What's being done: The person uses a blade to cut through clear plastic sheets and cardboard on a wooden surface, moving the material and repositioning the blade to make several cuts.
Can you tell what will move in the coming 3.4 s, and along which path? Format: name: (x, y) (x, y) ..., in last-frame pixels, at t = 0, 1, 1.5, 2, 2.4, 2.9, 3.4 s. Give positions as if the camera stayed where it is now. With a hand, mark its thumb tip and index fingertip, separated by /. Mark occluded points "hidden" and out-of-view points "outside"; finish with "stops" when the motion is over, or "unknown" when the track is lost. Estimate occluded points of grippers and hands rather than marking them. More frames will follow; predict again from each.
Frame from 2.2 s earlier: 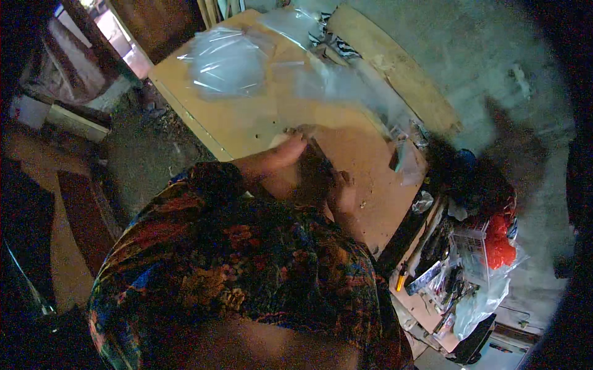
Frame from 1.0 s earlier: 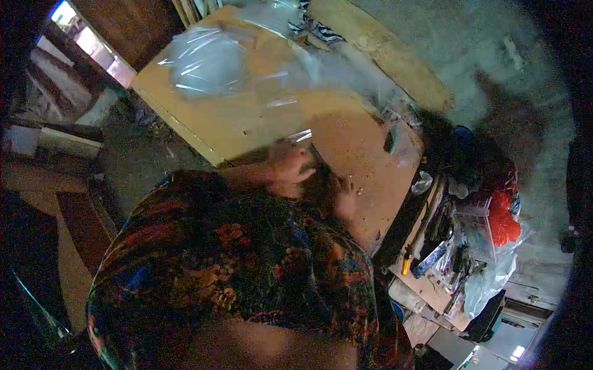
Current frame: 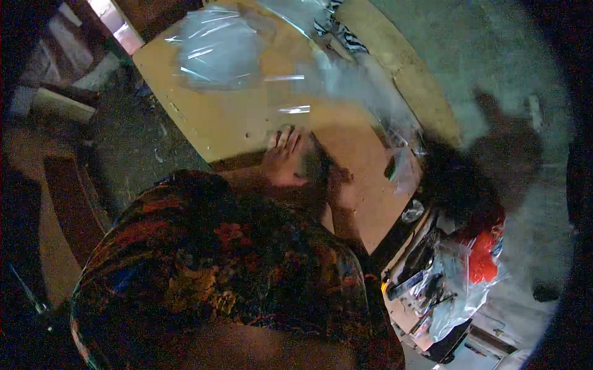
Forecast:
long knife with blue-banded handle: (328, 159) (330, 184) stops
clear plastic sheet: (292, 142) (304, 179) (301, 171) (300, 174) (299, 175) (301, 167) (298, 169)
left hand: (304, 175)/(303, 137) (312, 209)/(313, 202) (308, 146)/(310, 126) (315, 144)/(318, 136) (312, 157)/(312, 151) (314, 143)/(316, 134) (311, 157)/(316, 123)
right hand: (332, 174)/(334, 167) (334, 206)/(334, 195) stops

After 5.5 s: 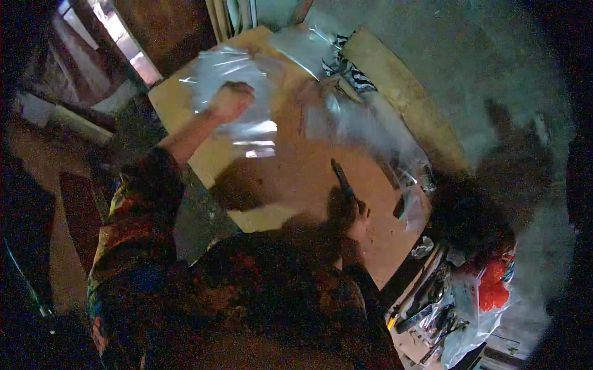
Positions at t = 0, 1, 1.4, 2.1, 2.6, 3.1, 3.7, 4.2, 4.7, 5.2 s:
long knife with blue-banded handle: (345, 183) (343, 189) (347, 190) (322, 210) (321, 209) (322, 213) (323, 212) (330, 214) (332, 210) (321, 166)
clear plastic sheet: hidden (296, 67) (296, 95) (272, 141) (274, 147) (278, 158) (280, 166) (287, 173) (287, 174) (293, 170)
left hand: (246, 104)/(248, 101) (288, 43)/(284, 42) (306, 78)/(301, 73) (290, 146)/(285, 145) (294, 149)/(286, 148) (294, 170)/(293, 175) (307, 184)/(305, 187) (309, 204)/(301, 170) (309, 209)/(300, 170) (303, 201)/(302, 176)
right hand: (347, 211)/(352, 198) (347, 213)/(353, 206) (349, 208)/(351, 200) (330, 231)/(331, 224) (328, 230)/(327, 220) (331, 233)/(331, 223) (330, 233)/(331, 221) (335, 237)/(335, 224) (338, 229)/(338, 219) (329, 183)/(329, 175)

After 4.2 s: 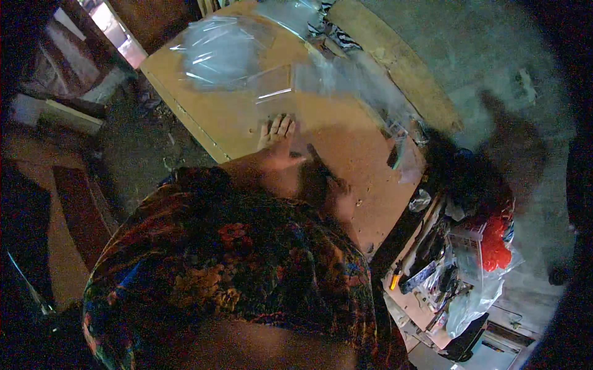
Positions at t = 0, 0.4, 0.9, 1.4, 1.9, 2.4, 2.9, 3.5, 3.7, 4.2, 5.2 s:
long knife with blue-banded handle: (324, 167) (326, 163) (314, 120) (327, 155) (332, 162) (324, 118) (339, 140) (338, 143) (338, 145) (339, 144) (317, 138)
clear plastic sheet: (280, 125) (281, 125) (286, 124) (300, 149) (307, 158) (298, 147) (230, 47) hidden hidden hidden hidden
clear plastic sheet: hidden hidden hidden hidden hidden hidden hidden (319, 89) (318, 86) (309, 74) (291, 126)
left hand: (303, 155)/(294, 121) (304, 160)/(293, 122) (297, 154)/(295, 128) (312, 193)/(311, 198) (308, 169)/(308, 144) (296, 173)/(303, 151) (227, 32)/(228, 24) (317, 80)/(306, 64) (310, 68)/(300, 58) (299, 54)/(294, 51) (296, 141)/(302, 132)
right hand: (331, 191)/(330, 178) (333, 182)/(333, 172) (322, 136)/(322, 129) (337, 175)/(338, 167) (338, 180)/(338, 169) (326, 134)/(331, 127) (345, 166)/(349, 154) (344, 167)/(348, 156) (344, 169)/(347, 158) (343, 168)/(348, 159) (325, 158)/(325, 150)

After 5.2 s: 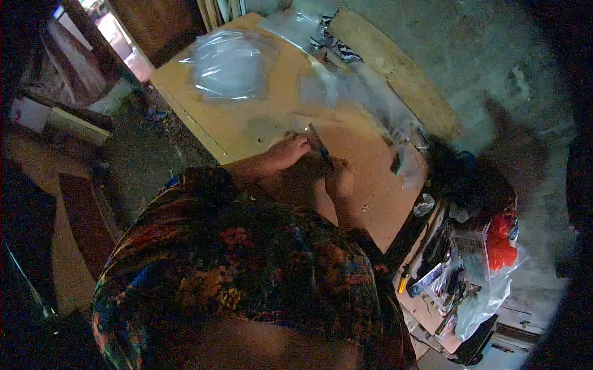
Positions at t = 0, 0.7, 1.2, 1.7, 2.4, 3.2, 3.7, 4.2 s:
long knife with blue-banded handle: (322, 147) (329, 141) (332, 155) (330, 168) (326, 178) (325, 177) (326, 199) (327, 199)
clear plastic sheet: (296, 137) (272, 68) (286, 116) (291, 144) (295, 151) (295, 154) stops
left hand: (302, 151)/(307, 142) (282, 36)/(272, 30) (295, 115)/(291, 110) (302, 148)/(299, 148) (294, 165)/(298, 159) (290, 177)/(291, 172) (304, 174)/(299, 167) (309, 174)/(305, 166)
right hand: (330, 166)/(330, 158) (335, 158)/(338, 150) (339, 172)/(339, 166) (337, 187)/(339, 179) (335, 196)/(337, 191) (331, 193)/(331, 187) (333, 221)/(334, 212) (330, 221)/(330, 213)

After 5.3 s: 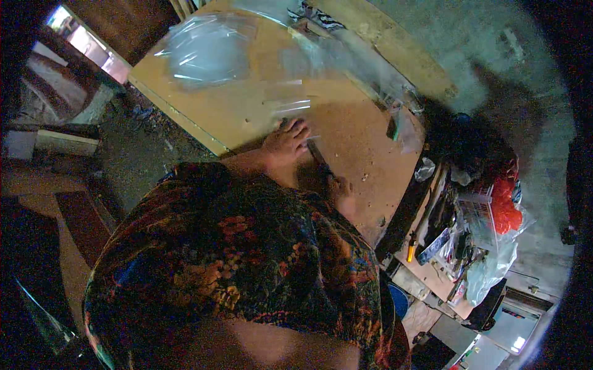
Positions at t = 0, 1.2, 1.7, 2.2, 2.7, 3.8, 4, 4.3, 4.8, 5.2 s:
long knife with blue-banded handle: (322, 164) (317, 111) (325, 124) (324, 121) (337, 115) (337, 120) (337, 119) (338, 117) (325, 129) (322, 152)
clear plastic sheet: (290, 125) (294, 126) (302, 139) (301, 138) (271, 115) hidden hidden hidden hidden hidden
clear plastic sheet: hidden hidden hidden hidden hidden (319, 68) (307, 60) (288, 88) (270, 116) (280, 111)
left hand: (304, 148)/(308, 130) (302, 147)/(304, 133) (317, 181)/(315, 178) (302, 147)/(303, 122) (246, 100)/(246, 97) (305, 72)/(302, 70) (295, 40)/(291, 44) (286, 97)/(287, 87) (279, 129)/(283, 124) (291, 118)/(293, 113)
right hand: (329, 191)/(331, 177) (326, 130)/(329, 123) (337, 142)/(337, 135) (333, 139)/(335, 132) (338, 133)/(340, 121) (346, 144)/(349, 134) (347, 141)/(349, 131) (347, 134)/(347, 129) (342, 154)/(342, 145) (334, 174)/(334, 163)

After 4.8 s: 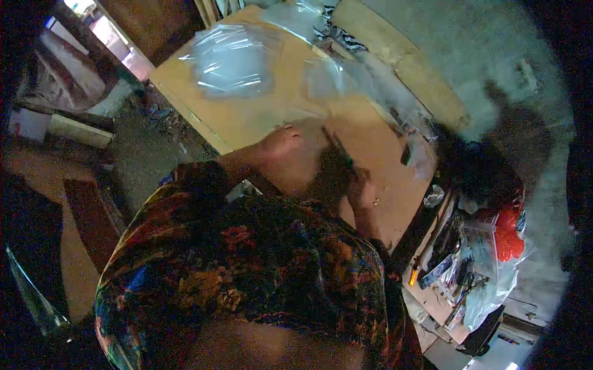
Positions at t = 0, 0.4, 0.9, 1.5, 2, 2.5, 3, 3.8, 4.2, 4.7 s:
long knife with blue-banded handle: (340, 151) (336, 173) (336, 177) (341, 179) (342, 179) (345, 178) (347, 179) (345, 174) (342, 165) (328, 129)
clear plastic sheet: (287, 134) (297, 130) (303, 135) (310, 137) (310, 136) (311, 143) (314, 141) (310, 146) (306, 144) (309, 149)
left hand: (295, 147)/(299, 142) (308, 137)/(310, 133) (318, 149)/(313, 148) (322, 153)/(319, 149) (323, 153)/(318, 150) (327, 163)/(322, 163) (326, 165)/(321, 163) (322, 173)/(315, 127) (321, 173)/(311, 129) (314, 162)/(317, 144)
right hand: (354, 176)/(355, 167) (346, 195)/(347, 185) (348, 198)/(347, 188) (351, 201)/(350, 190) (351, 201)/(350, 192) (350, 203)/(351, 193) (348, 206)/(350, 189) (351, 197)/(349, 184) (351, 186)/(348, 174) (334, 144)/(335, 136)

